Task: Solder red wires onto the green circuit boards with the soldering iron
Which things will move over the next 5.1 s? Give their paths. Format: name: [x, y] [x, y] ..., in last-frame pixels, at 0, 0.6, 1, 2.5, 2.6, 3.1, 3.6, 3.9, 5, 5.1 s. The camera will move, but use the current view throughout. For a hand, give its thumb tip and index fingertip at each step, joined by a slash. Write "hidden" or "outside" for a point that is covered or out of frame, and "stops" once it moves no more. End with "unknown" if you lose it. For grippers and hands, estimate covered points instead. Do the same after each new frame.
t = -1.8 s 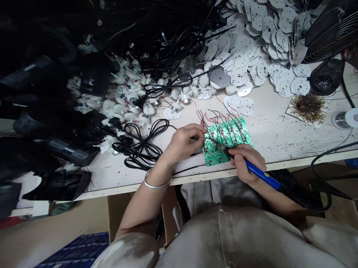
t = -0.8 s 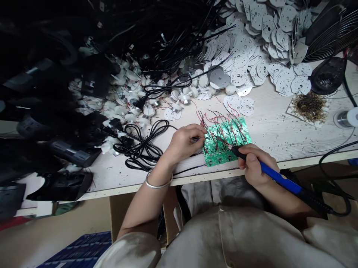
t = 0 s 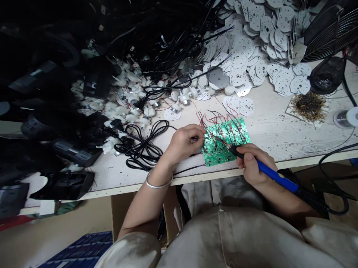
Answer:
blue soldering iron: [261, 166] [246, 167] [249, 167] [243, 157] [243, 157] [242, 158] [238, 158] [256, 164] [223, 151] [222, 150]
right hand: [244, 154]/[237, 150] [230, 154]/[222, 152] [234, 155]/[226, 150] [231, 151]/[230, 141] [231, 151]/[229, 141] [230, 149]/[227, 140] [226, 148]/[222, 140] [239, 155]/[234, 150] [210, 140]/[212, 137] [208, 140]/[210, 137]

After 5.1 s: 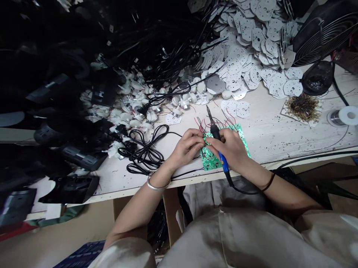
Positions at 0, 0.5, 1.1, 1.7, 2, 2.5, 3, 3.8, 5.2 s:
blue soldering iron: [221, 151] [217, 152] [248, 173] [241, 174] [242, 173] [262, 171] [269, 172] [275, 172] [262, 170]
bundled black power cord: [145, 150] [144, 150] [146, 150] [148, 149] [148, 149] [148, 151] [149, 150] [148, 149] [153, 153]
left hand: [203, 144]/[206, 144] [205, 144]/[205, 145] [204, 144]/[205, 146] [204, 143]/[205, 146] [204, 143]/[206, 146] [204, 143]/[206, 147] [204, 143]/[206, 147] [203, 144]/[205, 147] [211, 159]/[212, 154]
right hand: [207, 142]/[209, 139] [210, 141]/[210, 146] [235, 164]/[228, 160] [230, 164]/[224, 160] [230, 163]/[224, 160] [252, 166]/[248, 156] [257, 166]/[254, 157] [267, 166]/[262, 156] [250, 164]/[249, 157]

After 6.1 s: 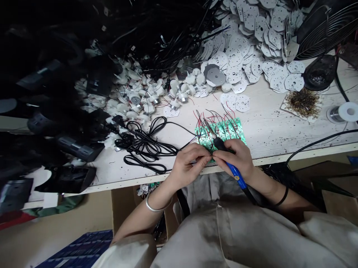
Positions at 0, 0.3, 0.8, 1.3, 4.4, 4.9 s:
blue soldering iron: [229, 163] [228, 164] [254, 173] [249, 178] [250, 178] [245, 181]
left hand: [209, 158]/[212, 159] [207, 159]/[208, 160] [202, 148]/[203, 150] [203, 148]/[203, 150] [205, 150]/[206, 151] [204, 150]/[205, 153]
right hand: [216, 154]/[214, 154] [215, 155]/[214, 157] [242, 164]/[237, 159] [233, 168]/[228, 167] [236, 170]/[235, 168] [229, 171]/[228, 171]

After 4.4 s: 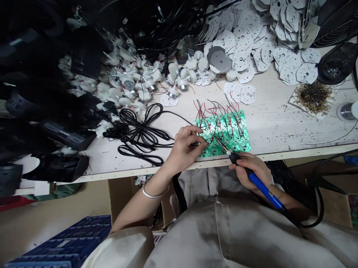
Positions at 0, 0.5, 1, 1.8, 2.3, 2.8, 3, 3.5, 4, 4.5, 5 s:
blue soldering iron: [251, 175] [245, 177] [246, 170] [248, 158] [242, 153] [246, 149] [254, 147] [254, 151] [252, 153] [260, 189] [258, 189]
bundled black power cord: [142, 133] [141, 133] [141, 133] [143, 134] [132, 132] [140, 133] [139, 128] [140, 133] stops
left hand: [205, 143]/[205, 145] [203, 144]/[204, 147] [203, 144]/[204, 147] [203, 144]/[204, 147] [200, 134]/[201, 136] [148, 32]/[151, 31] [121, 106]/[127, 99] [213, 122]/[212, 119] [206, 148]/[208, 152] stops
right hand: [236, 166]/[235, 164] [229, 167]/[228, 166] unknown

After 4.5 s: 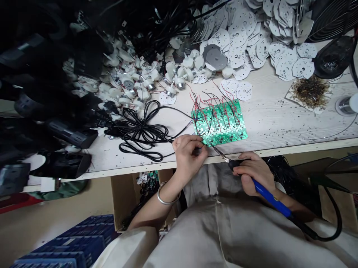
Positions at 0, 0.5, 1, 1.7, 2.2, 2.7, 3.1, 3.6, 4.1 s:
blue soldering iron: [255, 182] [254, 183] [253, 183] [253, 179] [248, 176] [260, 165] [270, 157] [268, 156] [267, 157]
left hand: [203, 145]/[203, 149] [202, 146]/[203, 149] [202, 145]/[203, 149] [202, 145]/[203, 148] [202, 143]/[204, 147] [202, 143]/[203, 147] [202, 143]/[203, 147] [201, 143]/[202, 147] [198, 120]/[195, 122]

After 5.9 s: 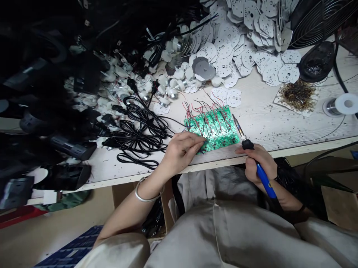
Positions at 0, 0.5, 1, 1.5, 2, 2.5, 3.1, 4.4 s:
blue soldering iron: [257, 165] [227, 150] [227, 157] [235, 147] [241, 147] [248, 152] [245, 150] [228, 152]
left hand: [202, 143]/[207, 144] [203, 145]/[205, 146] [204, 153]/[209, 152] [206, 136]/[206, 137] [201, 129]/[202, 129] [204, 130]/[205, 131] [200, 126]/[200, 127] [197, 125]/[196, 130]
right hand: [246, 160]/[244, 153] [212, 145]/[213, 141] [212, 153]/[211, 152] [222, 141]/[218, 137] [230, 143]/[226, 132] [235, 147]/[233, 136] [231, 144]/[231, 134] [218, 147]/[215, 142]

